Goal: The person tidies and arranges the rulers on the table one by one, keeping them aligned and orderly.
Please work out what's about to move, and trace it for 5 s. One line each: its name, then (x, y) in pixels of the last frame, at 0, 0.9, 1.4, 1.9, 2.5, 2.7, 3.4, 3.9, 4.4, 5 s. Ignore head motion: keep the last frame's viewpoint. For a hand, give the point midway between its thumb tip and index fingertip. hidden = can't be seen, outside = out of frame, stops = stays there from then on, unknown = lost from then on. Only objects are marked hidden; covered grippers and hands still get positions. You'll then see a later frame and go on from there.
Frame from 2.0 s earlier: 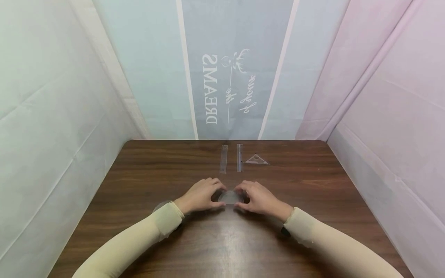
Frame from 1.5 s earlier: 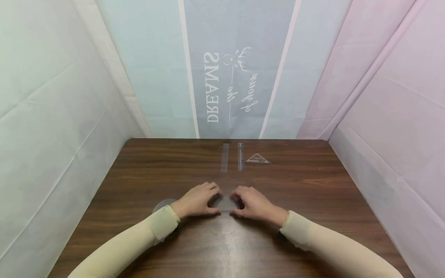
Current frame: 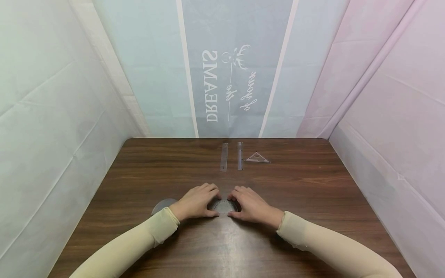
left hand: (223, 209) (223, 209) (224, 205) (234, 190) (245, 170) (250, 167) (253, 162) stops
right hand: (232, 210) (231, 210) (234, 206) (248, 188) (260, 170) (262, 167) (265, 161) stops

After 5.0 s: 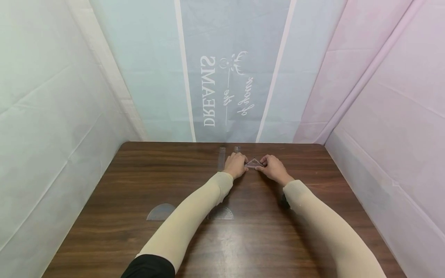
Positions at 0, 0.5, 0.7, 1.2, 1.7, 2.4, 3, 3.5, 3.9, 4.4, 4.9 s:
clear triangular set square: (254, 164) (255, 165) (254, 166) (251, 168) (248, 172) (246, 184) (246, 192) (246, 200) (248, 204) (249, 209) (249, 210)
left hand: (252, 166) (252, 166) (251, 166) (248, 169) (245, 175) (244, 187) (243, 196) (243, 203) (244, 209) (245, 215) (245, 216)
right hand: (263, 166) (263, 168) (262, 170) (259, 172) (258, 176) (257, 187) (256, 197) (257, 204) (259, 209) (260, 213) (260, 214)

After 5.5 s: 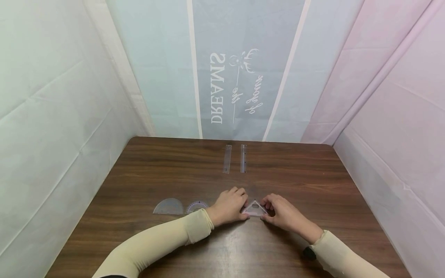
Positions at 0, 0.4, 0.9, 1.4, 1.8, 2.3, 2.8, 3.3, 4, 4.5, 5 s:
left hand: (250, 214) (250, 214) (251, 214) (248, 203) (238, 185) (227, 168) (224, 159) (225, 154) (228, 150) stops
right hand: (266, 214) (266, 214) (265, 214) (261, 204) (251, 194) (239, 181) (233, 173) stops

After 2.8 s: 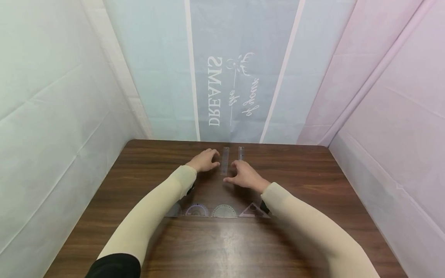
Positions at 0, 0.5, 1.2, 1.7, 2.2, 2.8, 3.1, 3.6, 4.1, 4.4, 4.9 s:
left hand: (222, 160) (223, 156) (226, 152) (228, 150) (228, 150) (228, 151) (228, 151) (226, 150) (222, 148) (220, 148) (217, 147)

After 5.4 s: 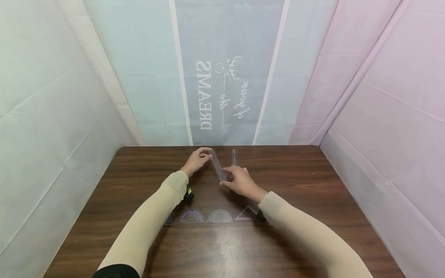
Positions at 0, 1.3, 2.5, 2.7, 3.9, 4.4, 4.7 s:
wide frosted straight ruler: (218, 166) (241, 177) (260, 194) (260, 196) (263, 200) stops
left hand: (215, 153) (241, 167) (261, 183) (262, 185) (264, 188) stops
right hand: (224, 178) (249, 193) (269, 208) (270, 210) (272, 213) stops

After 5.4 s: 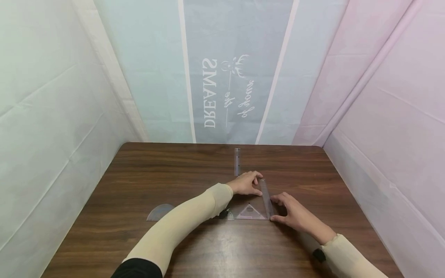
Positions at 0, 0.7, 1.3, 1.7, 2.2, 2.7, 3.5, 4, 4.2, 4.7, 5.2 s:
wide frosted straight ruler: (267, 200) (270, 209) (270, 209) (270, 209) (270, 209) (270, 209) (270, 209) (270, 209) (270, 209) hidden hidden
left hand: (267, 187) (255, 171) (241, 160) (237, 156) (238, 154) (238, 154) (237, 154) (236, 155) (236, 154) (234, 155) (231, 156)
right hand: (275, 210) (262, 190) (248, 178) (244, 175) (241, 173) stops

